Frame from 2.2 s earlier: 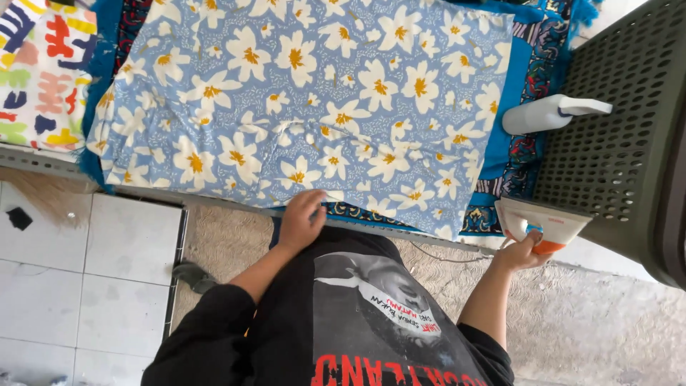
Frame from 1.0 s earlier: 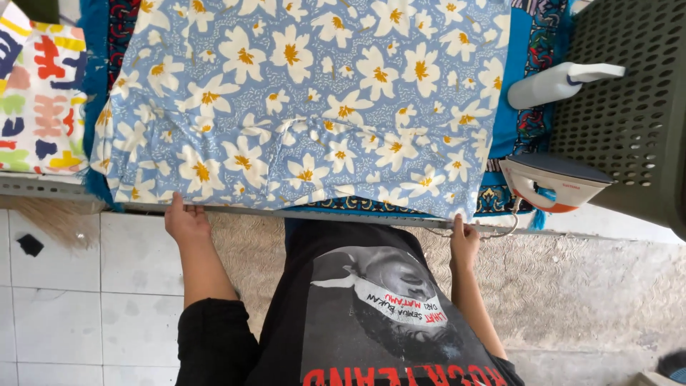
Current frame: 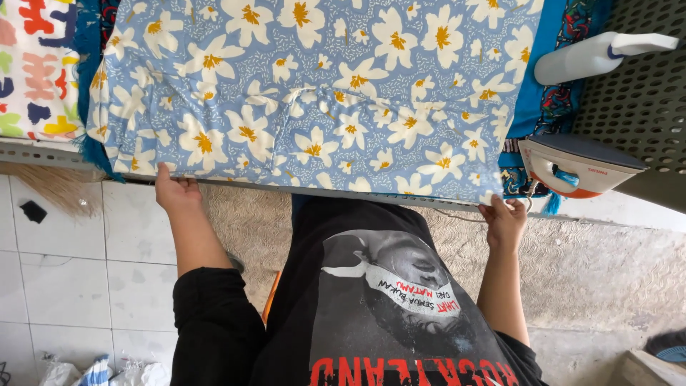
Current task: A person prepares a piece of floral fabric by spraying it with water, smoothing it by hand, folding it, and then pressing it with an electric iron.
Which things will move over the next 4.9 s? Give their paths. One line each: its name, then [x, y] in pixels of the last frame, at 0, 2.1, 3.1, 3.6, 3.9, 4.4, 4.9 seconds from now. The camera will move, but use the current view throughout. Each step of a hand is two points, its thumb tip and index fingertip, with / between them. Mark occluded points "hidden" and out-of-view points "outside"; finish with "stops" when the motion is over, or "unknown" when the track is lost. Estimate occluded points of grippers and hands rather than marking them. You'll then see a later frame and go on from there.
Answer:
blue floral fabric: [311, 91] [325, 50] [309, 91] [301, 107] [288, 112] [286, 112] [277, 115]
left hand: [159, 161]/[166, 166] outside [124, 57]/[123, 54] [135, 114]/[127, 111] [134, 132]/[127, 134] [140, 176]/[136, 176] [143, 156]/[122, 167]
right hand: [496, 195]/[504, 203] outside [480, 111]/[480, 98] [491, 138]/[487, 132] [488, 149]/[482, 143] [484, 174]/[479, 169] [470, 176]/[462, 171]

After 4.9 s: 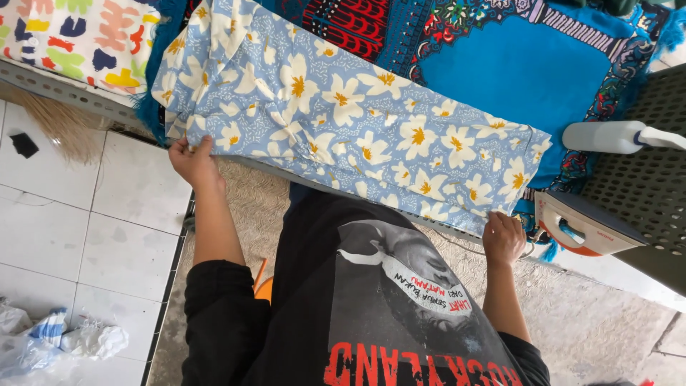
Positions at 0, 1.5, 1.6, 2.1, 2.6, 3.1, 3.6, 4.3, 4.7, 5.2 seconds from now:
blue floral fabric: [343, 123] [348, 123] [347, 120] [344, 112] [356, 117] [354, 120] [355, 116] [351, 123] [351, 106] [359, 124]
left hand: [209, 132]/[186, 138] [227, 1]/[222, 15] [217, 3]/[214, 15] outside outside outside outside outside [248, 16]/outside [249, 44]/[223, 12]
right hand: [494, 218]/[489, 212] [459, 191]/[479, 178] [459, 192]/[479, 178] [456, 192]/[478, 176] [456, 196]/[478, 178] [456, 200]/[481, 179] [521, 134]/[530, 121] [535, 154]/[542, 163] [492, 137]/[516, 127] [489, 156]/[519, 148]

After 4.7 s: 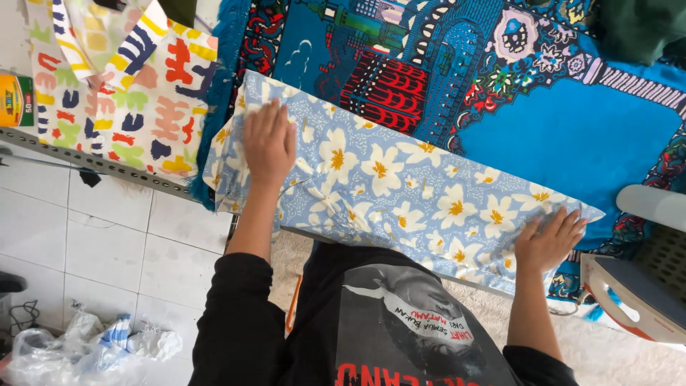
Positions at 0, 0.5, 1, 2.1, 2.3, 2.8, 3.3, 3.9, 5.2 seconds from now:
left hand: [293, 123]/[287, 104] [293, 136]/[268, 108] [249, 186]/[237, 182] [232, 194]/[228, 195] [247, 200]/[231, 202] [246, 230]/[242, 222] [233, 238]/[230, 255] [256, 158]/[251, 147] [243, 102]/[244, 92]
right hand: [539, 216]/[567, 206] [534, 228]/[568, 220] [501, 287]/[502, 278] [519, 296]/[516, 290] [516, 295]/[513, 289] [517, 293]/[515, 286] [512, 304]/[511, 297] [533, 259]/[542, 249] [561, 213]/[581, 204]

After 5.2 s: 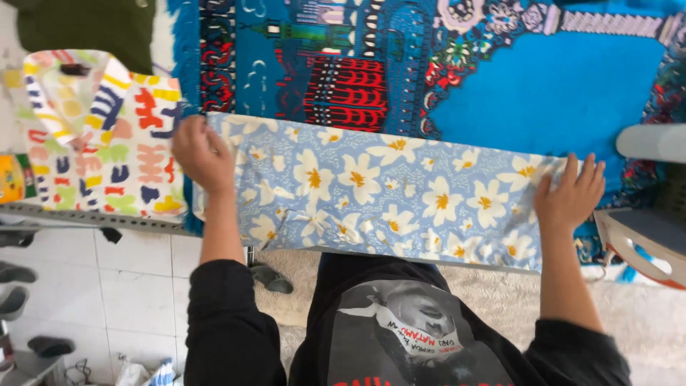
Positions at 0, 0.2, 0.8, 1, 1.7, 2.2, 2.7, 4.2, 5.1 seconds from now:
white spray bottle: [654, 142] [654, 142] [654, 142] [654, 142] [654, 142] [654, 142] [654, 142] [663, 133] [374, 273]
left hand: [204, 128]/[204, 119] [283, 161]/[260, 133] [285, 161]/[261, 132] [293, 169]/[276, 142] [397, 253]/[403, 232] [390, 253]/[397, 235] [434, 221]/[430, 189] [397, 243]/[392, 219] [262, 242]/[252, 241]
right hand: [553, 169]/[573, 155] [515, 195]/[537, 177] [522, 198]/[568, 190] [506, 225]/[543, 211] [553, 264]/[547, 254] [549, 267]/[545, 250] [497, 220]/[518, 196] outside [361, 285]/[348, 277]

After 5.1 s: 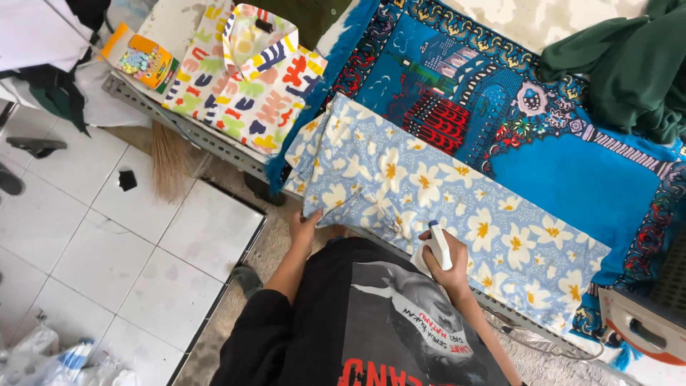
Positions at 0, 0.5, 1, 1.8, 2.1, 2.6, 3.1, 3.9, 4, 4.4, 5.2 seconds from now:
white spray bottle: [434, 249] [392, 232] [439, 291] [494, 309] [517, 314] [531, 307] [448, 260] [467, 311] [466, 314] [508, 331] [556, 325]
left hand: [323, 208]/[305, 210] [314, 211]/[307, 216] [307, 199]/[299, 212] [392, 234]/[407, 229] [393, 233]/[407, 230] [395, 235]/[408, 225] [366, 227]/[372, 205] [366, 208]/[373, 194] [378, 216]/[392, 199] [389, 239]/[410, 227] [421, 245]/[444, 239]
right hand: [427, 248]/[420, 237] [387, 233]/[387, 222] [434, 284]/[443, 277] [475, 295]/[479, 295] [497, 300]/[503, 299] [511, 292]/[517, 292] [425, 257]/[431, 248] [463, 302]/[473, 301] [461, 305]/[471, 306] [503, 319]/[514, 322] [541, 299]/[552, 298]

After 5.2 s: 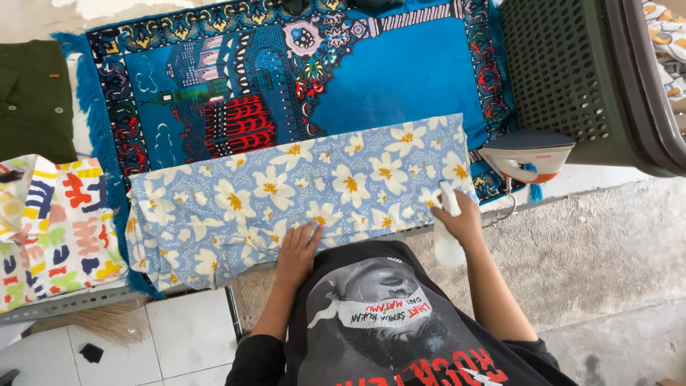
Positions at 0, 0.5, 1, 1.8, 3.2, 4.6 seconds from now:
white and orange electric iron: [527, 157] [527, 157] [527, 157] [431, 193] [387, 199] [372, 151]
white spray bottle: [449, 227] [469, 70] stops
left hand: [309, 245]/[322, 226] [317, 243]/[328, 220] [335, 247]/[342, 222] [348, 221]/[352, 203] [346, 224]/[339, 200] [342, 228]/[344, 205]
right hand: [430, 211]/[440, 201] [460, 54]/[493, 39] [500, 191]/[536, 190] [447, 195]/[448, 188] [395, 210]/[397, 195] [392, 151]/[378, 147]

